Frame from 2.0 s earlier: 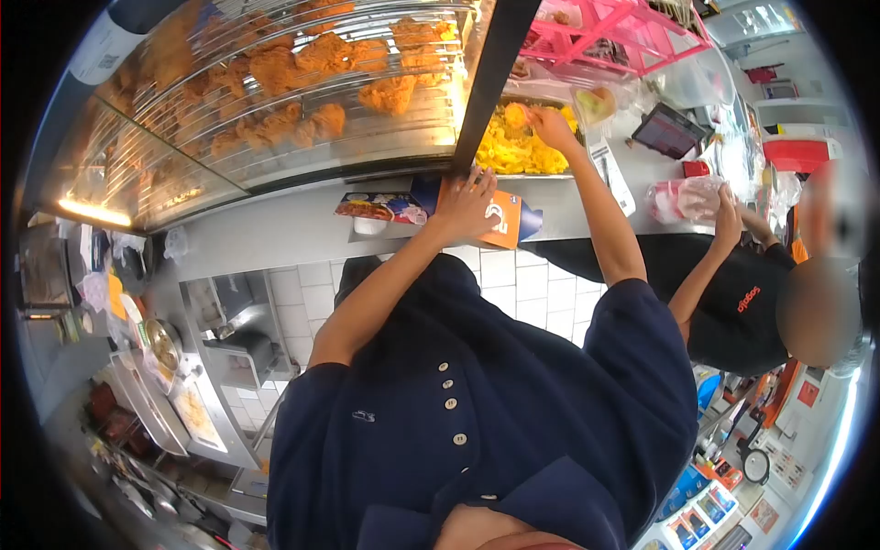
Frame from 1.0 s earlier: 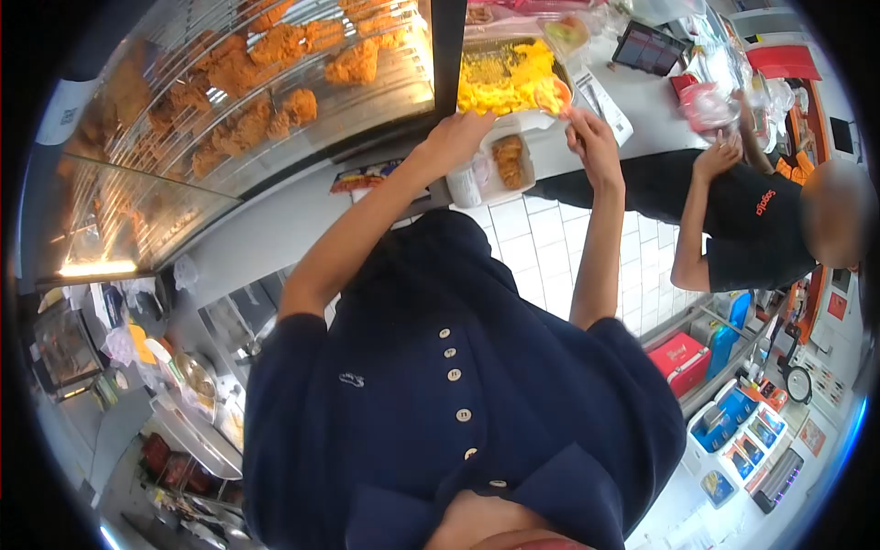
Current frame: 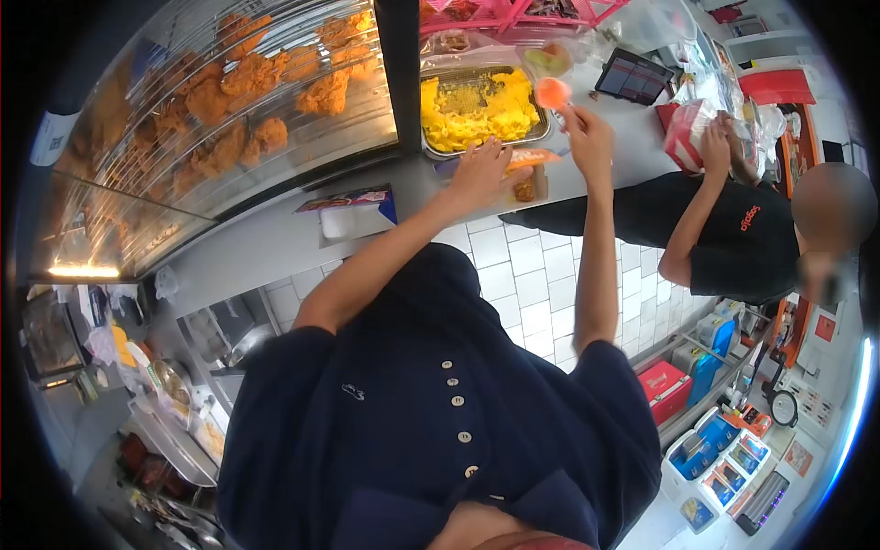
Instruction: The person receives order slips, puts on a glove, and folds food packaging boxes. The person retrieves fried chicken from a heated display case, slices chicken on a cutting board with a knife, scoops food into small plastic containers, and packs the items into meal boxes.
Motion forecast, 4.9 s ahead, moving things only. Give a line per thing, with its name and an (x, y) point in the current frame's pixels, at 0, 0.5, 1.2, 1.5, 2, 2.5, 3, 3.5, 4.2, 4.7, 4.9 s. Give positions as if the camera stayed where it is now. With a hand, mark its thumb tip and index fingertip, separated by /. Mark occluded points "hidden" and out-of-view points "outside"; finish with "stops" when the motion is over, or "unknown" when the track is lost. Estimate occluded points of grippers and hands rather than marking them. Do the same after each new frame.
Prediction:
pink plastic serving spoon: (554, 96) (509, 98) (500, 86) (454, 93) (481, 91) (457, 99) (497, 90) (467, 190) (402, 184) (494, 107) (461, 89)
orange meal box: (520, 176) (514, 176) (506, 178) (501, 180) (505, 179) stops
blue meal box: (352, 213) (352, 213) (352, 213) (352, 213) (352, 213) (352, 213) (352, 213) (346, 215) (337, 198) (349, 204) (350, 210)
left hand: (522, 169)/(509, 148) (511, 186)/(487, 158) (506, 185)/(485, 159) (502, 186)/(486, 162) (503, 183)/(487, 160) (502, 185)/(486, 163) (501, 184)/(487, 159) (341, 236)/(334, 211) (333, 236)/(309, 205) (338, 233)/(318, 207) (348, 253)/(326, 240)
right hand: (562, 111)/(561, 113) (494, 95)/(499, 101) (489, 86)/(494, 91) (442, 91)/(443, 89) (479, 93)/(481, 94) (454, 95)/(449, 104) (502, 89)/(501, 100) (459, 209)/(451, 221) (352, 225)/(362, 233) (476, 139)/(460, 148) (488, 261)/(482, 265)

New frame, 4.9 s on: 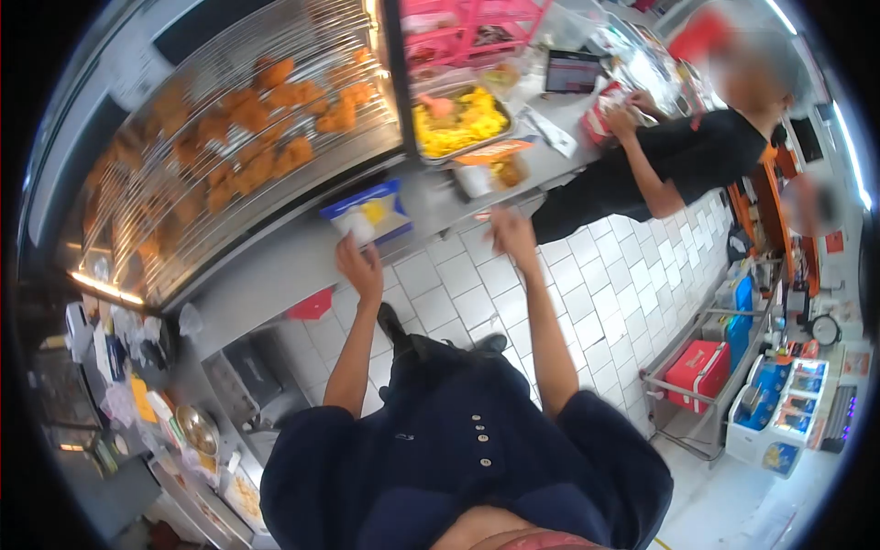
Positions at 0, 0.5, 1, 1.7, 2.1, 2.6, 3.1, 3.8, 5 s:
small clear plastic cup: hidden hidden hidden hidden hidden hidden (587, 16) (593, 21) (608, 28)
left hand: (373, 245)/(352, 232) (538, 328)/(528, 333) (621, 259)/(611, 259) (702, 96)/(698, 98) (644, 51)/(640, 49) (595, 29)/(592, 29) (600, 28)/(598, 27) (601, 31)/(599, 29) (616, 38)/(603, 23)
right hand: (493, 210)/(491, 223) (631, 338)/(625, 338) (710, 207)/(705, 207) (713, 109)/(707, 110) (673, 52)/(670, 51) (591, 10)/(585, 2) (589, 21)/(576, 10) (595, 22)/(586, 20) (598, 4)/(593, 2)

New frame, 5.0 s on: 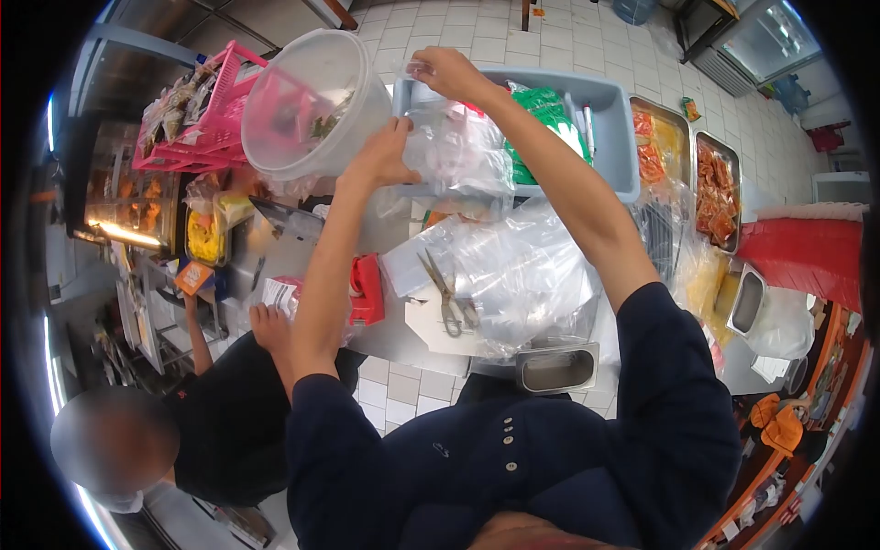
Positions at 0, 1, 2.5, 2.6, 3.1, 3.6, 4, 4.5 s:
small clear plastic cup: (417, 144) (456, 507) (192, 452) (184, 444) (147, 399) (131, 385) (117, 355) (104, 312)
clear plastic lid: (417, 70) hidden (191, 432) (184, 429) (150, 391) (143, 379) (117, 350) (114, 283)
left hand: (416, 174)/(410, 127) (477, 517)/(451, 500) (190, 453)/(190, 447) (181, 448)/(184, 437) (144, 400)/(148, 394) (128, 388)/(133, 382) (114, 357)/(118, 351) (104, 313)/(104, 307)
right hand: (417, 73)/(415, 66) (500, 439)/(496, 430) (185, 428)/(187, 430) (180, 425)/(182, 425) (146, 386)/(149, 386) (142, 378)/(144, 377) (116, 350)/(116, 346) (114, 282)/(113, 278)

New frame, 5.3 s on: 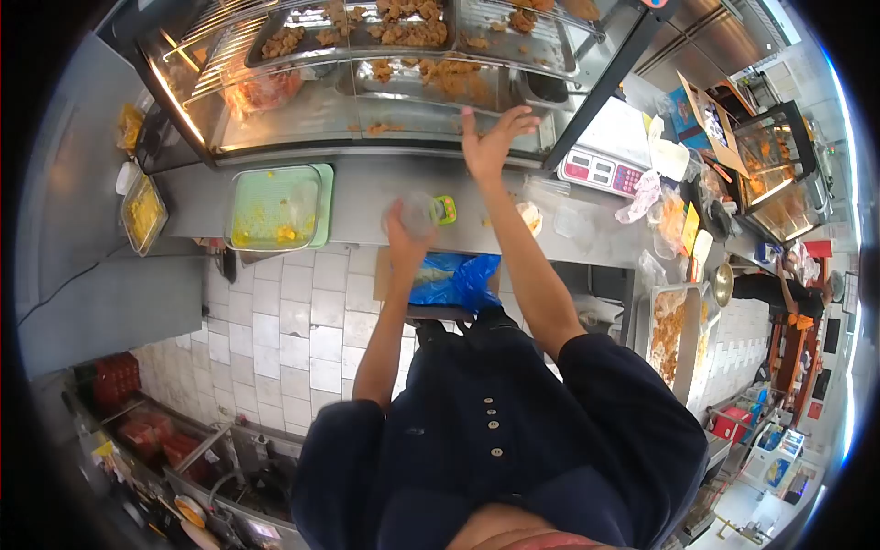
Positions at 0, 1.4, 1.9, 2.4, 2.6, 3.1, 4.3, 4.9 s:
small clear plastic cup: (413, 216) (521, 171) (518, 187) (516, 194) (510, 198) (533, 192) (528, 199) (528, 171)
small deep steel pan: (545, 88) (551, 119) (567, 107) stops
black long-handled spoon: hidden (578, 102) (529, 128) hidden hidden hidden hidden (545, 137)
left hand: (433, 227)/(400, 201) (532, 187)/(507, 152) (530, 205)/(510, 166) (531, 212)/(508, 170) (524, 209)/(505, 176) (548, 208)/(522, 171) (538, 209)/(518, 180) (538, 185)/(517, 156)
right hand: (466, 113)/(528, 109) (569, 107)/(587, 92) (548, 136)/(550, 134) (539, 141)/(540, 140) (520, 142)/(525, 139) (526, 129)/(525, 124) (539, 136)/(546, 134) (570, 142)/(568, 144)

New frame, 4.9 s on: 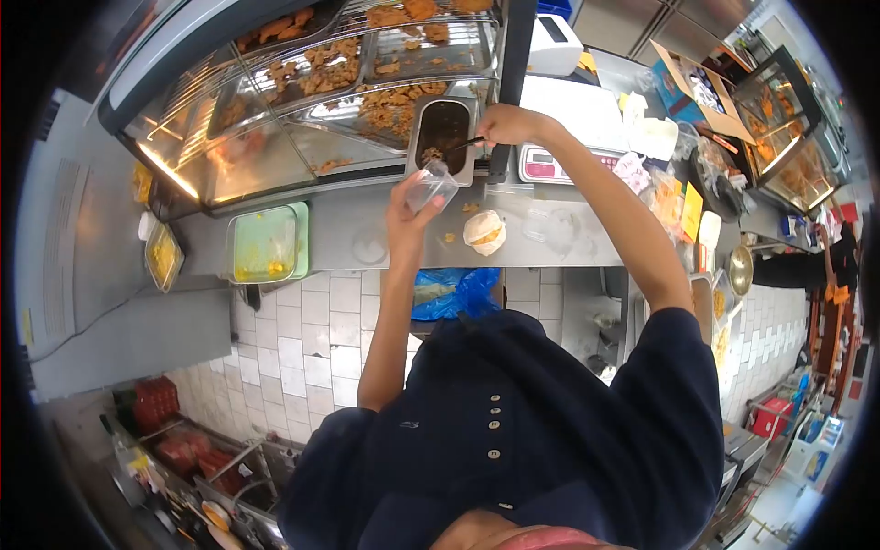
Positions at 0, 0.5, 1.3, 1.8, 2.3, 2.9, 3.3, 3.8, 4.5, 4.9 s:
small clear plastic cup: (432, 187) (432, 155) (414, 120) (432, 101) (418, 108) (428, 136) (422, 166) (414, 167) (403, 146) (425, 93)
black long-handled spoon: (459, 146) (471, 125) (481, 88) (469, 97) (450, 87) (449, 110) (448, 121) (448, 133) (471, 108) (466, 87)
left hand: (441, 200)/(421, 174) (438, 164)/(421, 142) (431, 133)/(396, 106) (453, 110)/(415, 90) (439, 122)/(402, 99) (428, 144)/(421, 129) (423, 178)/(414, 155) (418, 178)/(408, 155) (421, 162)/(383, 140) (444, 103)/(409, 83)
right hand: (486, 145)/(488, 147) (520, 134)/(506, 137) (530, 109)/(515, 103) (520, 104)/(501, 93) (510, 86)/(500, 81) (474, 101)/(476, 102) (448, 110)/(451, 112) (453, 130)/(447, 133) (511, 128)/(505, 126) (506, 96)/(502, 91)

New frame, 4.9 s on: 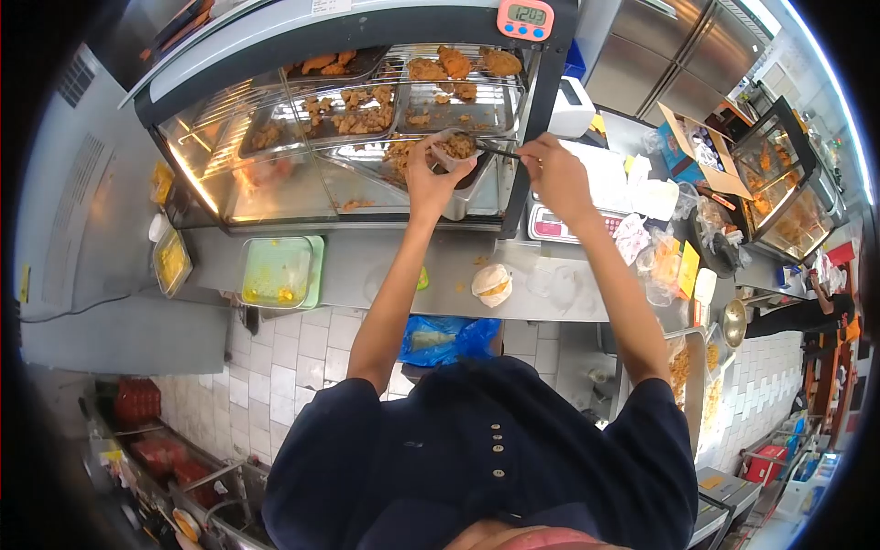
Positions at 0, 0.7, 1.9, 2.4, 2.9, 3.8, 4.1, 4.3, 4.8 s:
small clear plastic cup: (455, 150) (448, 153) (387, 267) (494, 272) (525, 261) (442, 325) (456, 343) (511, 377) (613, 523)
clear plastic lid: (549, 280) (549, 280) hidden hidden hidden hidden hidden (561, 402) (603, 537)
left hand: (472, 161)/(441, 138) (465, 166)/(435, 136) (401, 276)/(376, 252) (512, 289)/(479, 253) (539, 271)/(517, 241) (461, 339)/(423, 309) (465, 362)/(443, 324) (510, 400)/(509, 357) (597, 534)/(626, 516)
right hand: (528, 161)/(525, 155) (531, 161)/(523, 154) (469, 218)/(493, 199) (549, 349)/(546, 346) (575, 369)/(573, 381) (540, 299)/(561, 273) (552, 324)/(562, 313) (562, 396)/(558, 384) (615, 533)/(607, 518)

